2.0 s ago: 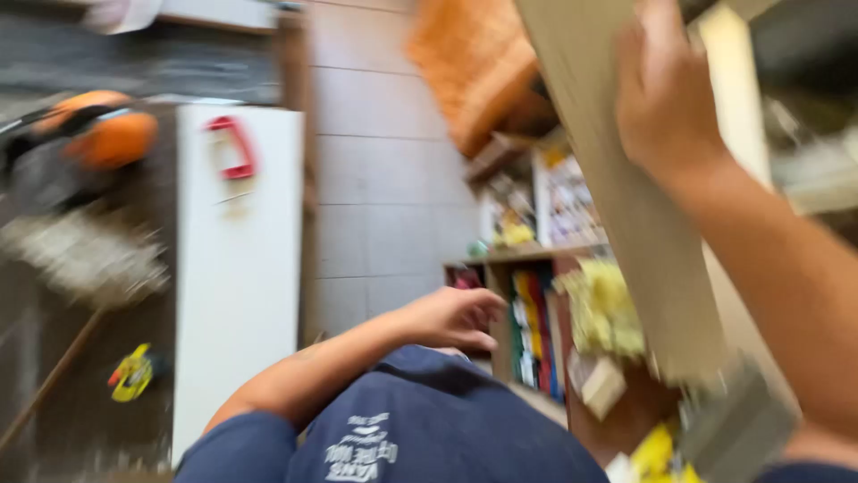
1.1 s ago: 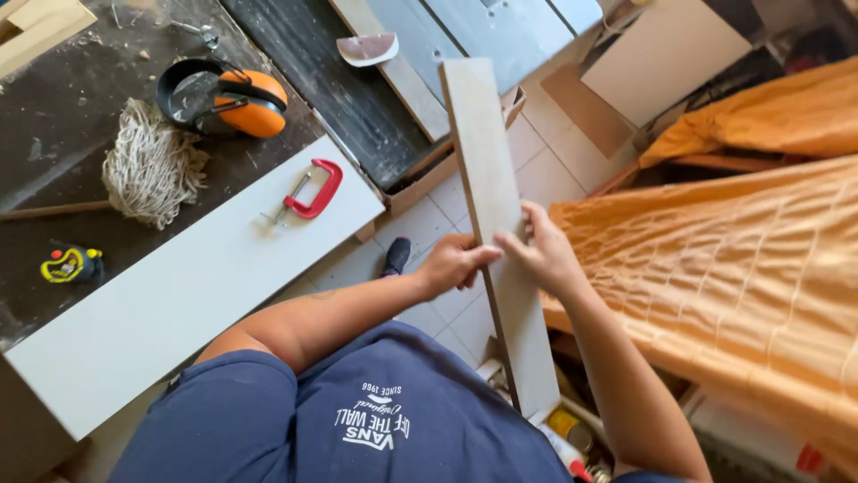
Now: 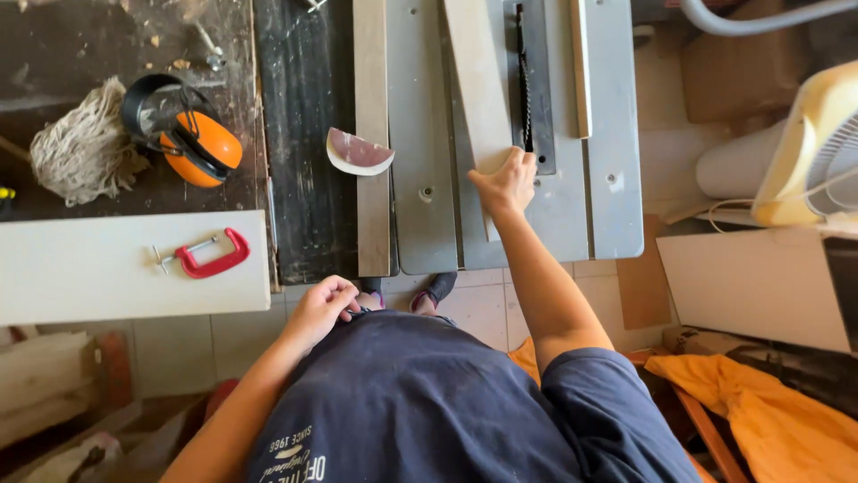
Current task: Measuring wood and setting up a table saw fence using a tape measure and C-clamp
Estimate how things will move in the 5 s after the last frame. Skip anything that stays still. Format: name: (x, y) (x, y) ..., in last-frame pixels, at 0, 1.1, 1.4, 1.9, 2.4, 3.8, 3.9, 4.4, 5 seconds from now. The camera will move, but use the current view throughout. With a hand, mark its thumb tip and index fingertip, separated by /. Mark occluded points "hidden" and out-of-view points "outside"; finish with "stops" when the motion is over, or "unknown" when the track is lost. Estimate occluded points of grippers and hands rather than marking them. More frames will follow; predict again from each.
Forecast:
wide pale wooden plank: (480, 97) (510, 94) stops
yellow and black tape measure: (5, 201) (5, 201) (4, 190) outside (402, 237) (503, 238) (506, 229) (586, 176) (599, 169)
left hand: (353, 288)/(356, 295) (73, 231)/(33, 219) (28, 196)/outside outside (398, 255)/(398, 240) (497, 246)/(489, 236) (487, 236)/(482, 230) (498, 251)/(494, 231) (509, 258)/(509, 237)
right hand: (471, 175)/(509, 156) (465, 226)/(483, 213) (440, 271)/(449, 265) (384, 269)/(389, 259) (387, 275)/(394, 208) (493, 253)/(491, 239) (497, 238)/(491, 230) (583, 179)/(575, 186) (594, 168)/(591, 177)

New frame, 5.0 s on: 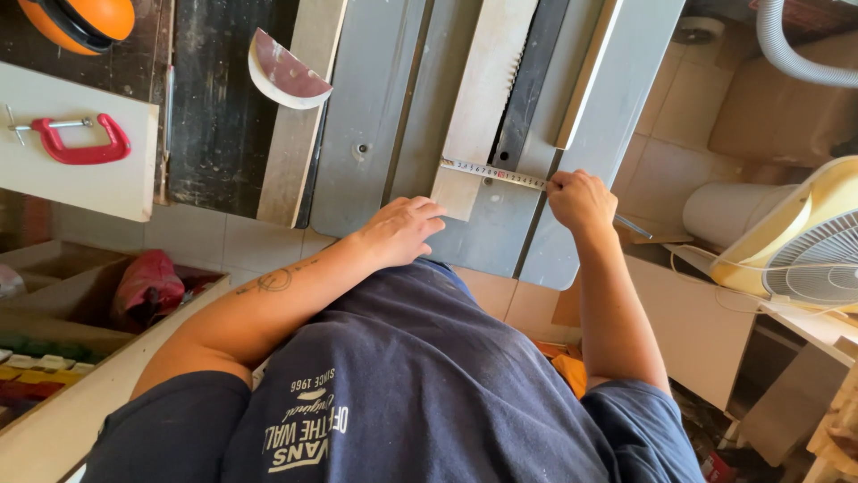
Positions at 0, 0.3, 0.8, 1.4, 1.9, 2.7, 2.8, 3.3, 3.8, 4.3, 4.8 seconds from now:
yellow and black tape measure: (560, 188) (560, 190) (558, 186) (555, 186) (557, 190) (547, 182) (546, 182) (545, 184) (504, 213) (478, 208) (481, 207)
thin wooden strip: (593, 64) (593, 64) (614, 10) (502, 35) (447, 46) (451, 70) (453, 70) (454, 68) (449, 60) (464, 40) (457, 63)
left hand: (426, 252)/(434, 230) (450, 223)/(448, 210) (597, 112)/(579, 75) (476, 132)/(466, 119) (411, 197)/(400, 185) (434, 207)/(418, 178) (434, 207)/(418, 179) (435, 208)/(418, 181) (434, 201)/(423, 174) (441, 133)/(445, 100) (436, 177)/(438, 128)
right hand: (553, 186)/(549, 192) (549, 185)/(549, 189) (546, 187)/(545, 189) (544, 183)/(544, 185) (548, 188)/(548, 199) (539, 181)/(538, 186) (538, 181)/(537, 186) (537, 181)/(535, 189) (492, 212)/(493, 219) (473, 206)/(468, 208) (476, 205)/(470, 206)

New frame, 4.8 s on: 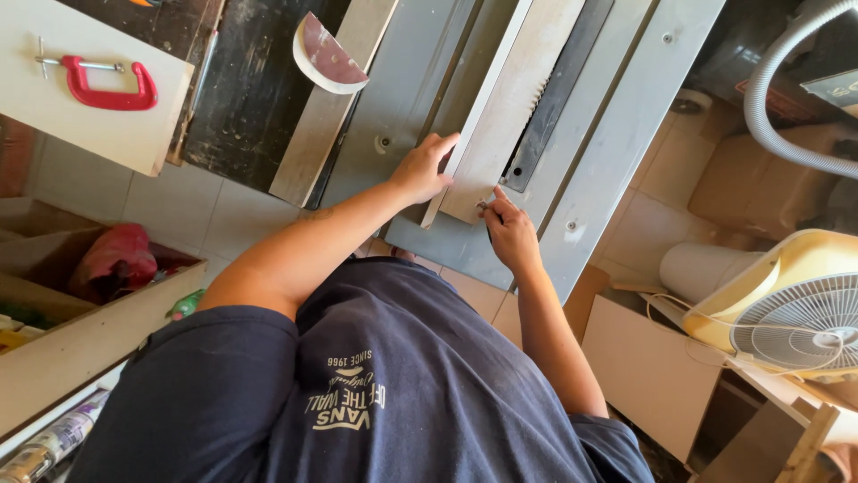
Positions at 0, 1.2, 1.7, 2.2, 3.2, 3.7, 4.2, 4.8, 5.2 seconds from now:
yellow and black tape measure: (492, 215) (493, 206) (497, 205) (493, 223) (70, 93) outside outside stops
thin wooden strip: (491, 78) (487, 80) (494, 61) (486, 41) (486, 41) (486, 41) (480, 74) (484, 85) (487, 90)
left hand: (450, 183)/(460, 137) (450, 185)/(459, 131) (451, 185)/(461, 135) (466, 214)/(463, 183) (113, 93)/(86, 59) (25, 29)/(24, 54) (130, 51)/(112, 17) (417, 208)/(435, 176) (435, 205)/(454, 155)
right hand: (487, 213)/(480, 214) (488, 200)/(480, 201) (491, 197)/(482, 197) (496, 201)/(482, 200) (317, 194)/(321, 175) (406, 208)/(420, 202) (419, 216)/(433, 232) (431, 217)/(424, 242) (445, 229)/(476, 199)

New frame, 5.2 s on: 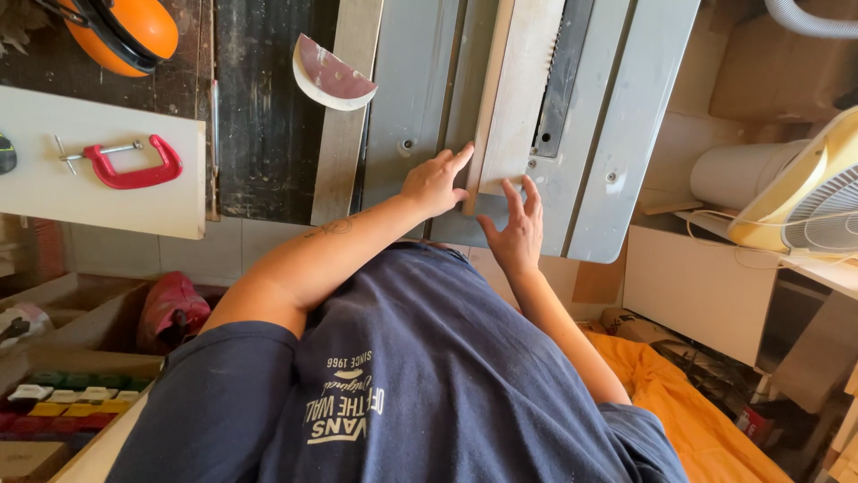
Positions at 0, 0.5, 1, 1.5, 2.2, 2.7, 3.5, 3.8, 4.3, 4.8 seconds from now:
yellow and black tape measure: (5, 154) (5, 154) (4, 137) (207, 194) (503, 223) (561, 191) (563, 190) (555, 201) (481, 231) (327, 193)
thin wooden strip: (493, 70) (492, 47) stops
left hand: (465, 197)/(472, 143) (345, 164)/(329, 133) (38, 154)/outside (228, 228)/(183, 170) (468, 206)/(455, 204) (486, 232)/(482, 219) (472, 246)/(480, 226) (483, 242)/(487, 221) (469, 209)/(463, 204) (338, 205)/(321, 172)
right hand: (481, 218)/(506, 182) (490, 212)/(505, 184) (397, 201)/(399, 193) (284, 273)/(295, 190) (485, 229)/(482, 211) (549, 172)/(547, 179) (551, 173)/(547, 181) (538, 183)/(534, 188) (466, 189)/(457, 213) (330, 193)/(323, 166)

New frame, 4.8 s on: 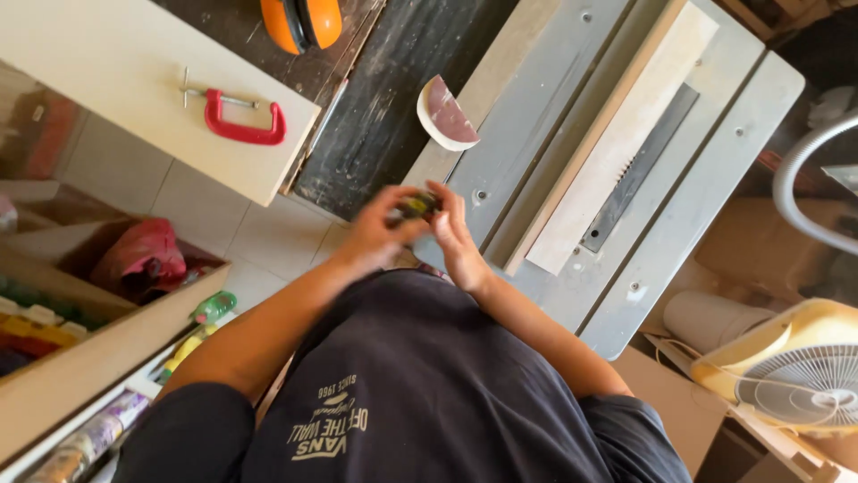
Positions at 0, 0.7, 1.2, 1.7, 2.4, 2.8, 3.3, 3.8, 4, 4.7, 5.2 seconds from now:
yellow and black tape measure: (416, 207) (167, 67) (160, 69) stops
half-round sanding block: (445, 115) (445, 115) (445, 115) (445, 115) (457, 123) (385, 102) stops
long grey-brown wooden board: (493, 78) (493, 78) (493, 78) (493, 78) (493, 78) (466, 109) (539, 151) (541, 177) (540, 181) (546, 168) (554, 155)
left hand: (430, 221)/(421, 187) (201, 80)/(152, 47) (531, 236)/(546, 188) (528, 236)/(549, 183) (448, 147)/(450, 107) (463, 169)/(432, 108) (524, 203)/(506, 157) (534, 218)/(514, 178) (529, 221)/(511, 185) (529, 224)/(511, 189) (516, 211)/(510, 184)
right hand: (443, 210)/(431, 184) (520, 250)/(551, 229) (529, 267)/(563, 243) (528, 266)/(561, 241) (509, 261)/(527, 233) (505, 259)/(525, 227) (500, 265)/(524, 227) (491, 297)/(528, 227) (481, 305)/(527, 232) (471, 290)/(511, 247) (479, 296)/(508, 246)

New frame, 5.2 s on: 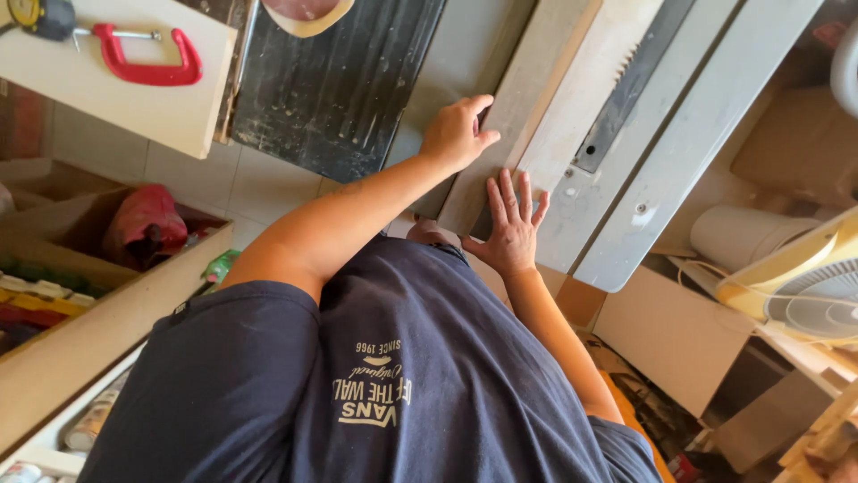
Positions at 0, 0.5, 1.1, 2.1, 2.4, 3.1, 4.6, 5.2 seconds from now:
long grey-brown wooden board: (539, 60) (541, 54) (546, 57) (540, 48) (541, 57) (549, 35) stops
left hand: (498, 136)/(489, 104) (480, 155)/(483, 127) (475, 164)/(479, 140) (443, 227)/(476, 186) (442, 227)/(473, 190) (446, 231)/(476, 194) (488, 207)/(480, 118) (479, 167)/(504, 85)
right hand: (464, 238)/(488, 179) (459, 235)/(488, 177) (455, 237)/(473, 186) (455, 235)/(473, 185) (453, 234)/(473, 184) (528, 181)/(565, 146) (605, 80)/(657, 21) (529, 187)/(590, 137)

